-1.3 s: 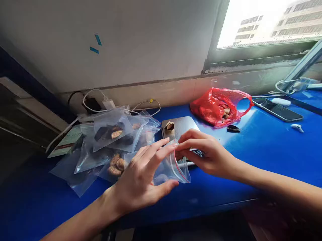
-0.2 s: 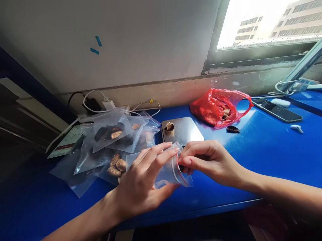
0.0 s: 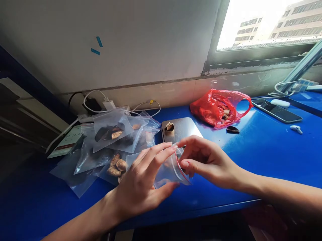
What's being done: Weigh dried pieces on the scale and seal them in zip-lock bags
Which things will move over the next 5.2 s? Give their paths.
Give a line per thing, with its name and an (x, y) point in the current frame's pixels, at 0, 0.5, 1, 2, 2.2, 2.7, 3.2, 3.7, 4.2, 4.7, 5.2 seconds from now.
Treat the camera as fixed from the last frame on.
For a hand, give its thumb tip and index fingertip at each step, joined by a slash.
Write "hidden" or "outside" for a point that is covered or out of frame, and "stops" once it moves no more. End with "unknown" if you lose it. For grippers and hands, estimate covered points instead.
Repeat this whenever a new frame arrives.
clear zip-lock bag with red seal: (161, 169) (163, 173) (163, 173) (149, 162) (150, 162) (155, 163) (170, 163) (169, 163) (165, 176) (154, 158) (184, 204)
tan and dark dried peel piece: (169, 127) (169, 127) (169, 127) (167, 125) (177, 125) (159, 165) (178, 172) (176, 181) (173, 193) (164, 171) (199, 223)
left hand: (175, 181)/(177, 153) (177, 184)/(180, 158) (177, 185)/(181, 160) (163, 176)/(147, 138) (163, 171)/(148, 136) (166, 168)/(160, 142) (164, 154)/(165, 149) (154, 144)/(155, 145) (149, 139)/(149, 144) (136, 131)/(131, 133) (164, 166)/(169, 169)
right hand: (181, 164)/(177, 155) (179, 163)/(181, 157) (179, 163)/(176, 160) (170, 130)/(164, 126) (176, 130)/(176, 123) (177, 169)/(171, 164) (194, 130)/(197, 140) (191, 129)/(191, 127) (181, 146)/(177, 135) (177, 157)/(186, 166) (177, 172)/(173, 170)

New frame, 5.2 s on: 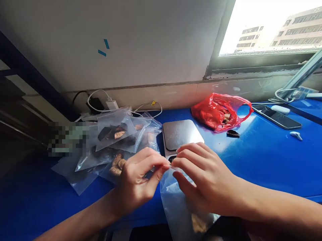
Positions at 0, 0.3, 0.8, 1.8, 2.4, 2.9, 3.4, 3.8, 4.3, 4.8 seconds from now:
clear zip-lock bag with red seal: (185, 204) (194, 207) (169, 173) hidden (239, 136) (258, 141) (258, 141) (258, 141) (258, 141) (181, 166)
tan and dark dried peel piece: (200, 223) (205, 222) (180, 184) hidden (248, 152) (268, 145) (268, 145) (268, 145) (268, 145) (193, 177)
zip-lock bag of dark dried pieces: (114, 130) (114, 130) (114, 130) (114, 130) (114, 130) (112, 131) (119, 160) (117, 156) (112, 144) (114, 145)
left hand: (165, 167)/(170, 170) (170, 166)/(174, 171) (147, 143)/(147, 145) unknown
right hand: (178, 173)/(173, 171) (179, 168)/(179, 174) (190, 149)/(190, 154) (220, 119)/(219, 109) (255, 140)/(249, 140) (252, 111)/(254, 109) (185, 164)/(179, 161) (200, 146)/(196, 141) unknown

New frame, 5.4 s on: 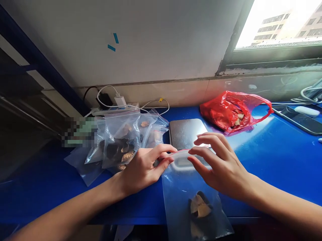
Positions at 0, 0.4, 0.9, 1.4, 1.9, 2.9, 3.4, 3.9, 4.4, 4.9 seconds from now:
clear zip-lock bag with red seal: (194, 196) (194, 201) (193, 201) (193, 204) (194, 205) (186, 207) stops
tan and dark dried peel piece: (200, 206) (200, 204) (198, 203) (197, 202) (198, 202) (194, 209) stops
left hand: (172, 159)/(176, 153) (172, 163)/(176, 162) (173, 164)/(178, 164) (176, 174)/(185, 172) (179, 179)/(186, 170) (177, 173)/(174, 182) (174, 170)/(173, 180) (178, 178)/(171, 183) (175, 169)/(168, 182) (175, 166)/(168, 180)
right hand: (193, 156)/(190, 155) (191, 158)/(189, 159) (189, 159)/(187, 159) (189, 159)/(190, 161) (191, 160)/(190, 163) (184, 179)/(185, 183) (179, 175)/(184, 178) (186, 178)/(183, 179) (186, 176)/(181, 177) (186, 173)/(180, 172)

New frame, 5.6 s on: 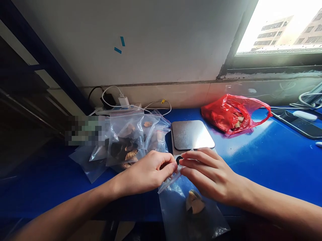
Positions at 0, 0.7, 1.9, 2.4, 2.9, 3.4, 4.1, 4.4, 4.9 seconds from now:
clear zip-lock bag with red seal: (191, 205) (189, 205) (189, 203) stops
left hand: (179, 166)/(172, 178) (180, 170)/(172, 178) (182, 166)/(174, 175) (180, 164)/(173, 173) (180, 163)/(173, 172) (181, 161)/(173, 172) (179, 163)/(172, 173) (180, 161)/(175, 171) (180, 164)/(173, 173)
right hand: (190, 175)/(181, 171) (187, 178)/(181, 174) (189, 182)/(181, 180) (186, 173)/(184, 172) (188, 175)/(179, 169) (187, 169)/(182, 167) (188, 174)/(182, 171) (189, 170)/(178, 163) (185, 169)/(183, 169)

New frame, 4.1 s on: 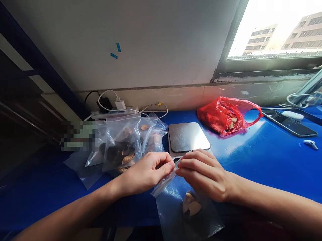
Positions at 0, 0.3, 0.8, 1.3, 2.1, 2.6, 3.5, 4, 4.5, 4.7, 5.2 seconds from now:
clear zip-lock bag with red seal: (187, 204) (187, 203) (187, 203) (181, 203) (184, 202) (186, 199) (176, 166) (163, 131) (173, 138) (172, 139) (244, 93)
tan and dark dried peel piece: (191, 205) (191, 204) (191, 204) (186, 202) (189, 206) (191, 207) (185, 170) (182, 149) (196, 156) (190, 159) (261, 99)
left hand: (176, 166)/(169, 175) (177, 163)/(173, 173) (177, 166)/(171, 176) (168, 156)/(163, 165) (167, 164)/(175, 164) (164, 157)/(164, 159) (154, 140)/(151, 144) (129, 119)/(121, 120) (141, 128)/(132, 129) (143, 131)/(135, 131) (153, 149)/(158, 133)
right hand: (185, 176)/(179, 173) (186, 171)/(175, 166) (182, 171)/(180, 171) (182, 188)/(183, 189) (185, 164)/(184, 170) (187, 156)/(187, 155) (202, 143)/(202, 126) (212, 135)/(205, 128) (184, 175)/(178, 156) (182, 167)/(180, 156) (250, 106)/(250, 106)

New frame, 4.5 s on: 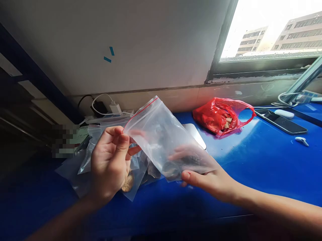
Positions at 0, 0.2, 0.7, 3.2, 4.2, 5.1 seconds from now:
clear zip-lock bag with red seal: (167, 142) (166, 143) (237, 94) hidden hidden hidden
tan and dark dried peel piece: (190, 159) (185, 163) (252, 100) hidden hidden hidden
clear zip-lock bag with red seal: hidden hidden hidden (177, 137) (174, 146) (187, 185)
left hand: (134, 133)/(125, 134) (136, 136)/(128, 136) (148, 154)/(151, 137) unknown
right hand: (178, 180)/(173, 160) (177, 171)/(175, 159) (242, 107)/(242, 106) (212, 126)/(212, 127) (206, 145)/(201, 155) (202, 148)/(209, 157)

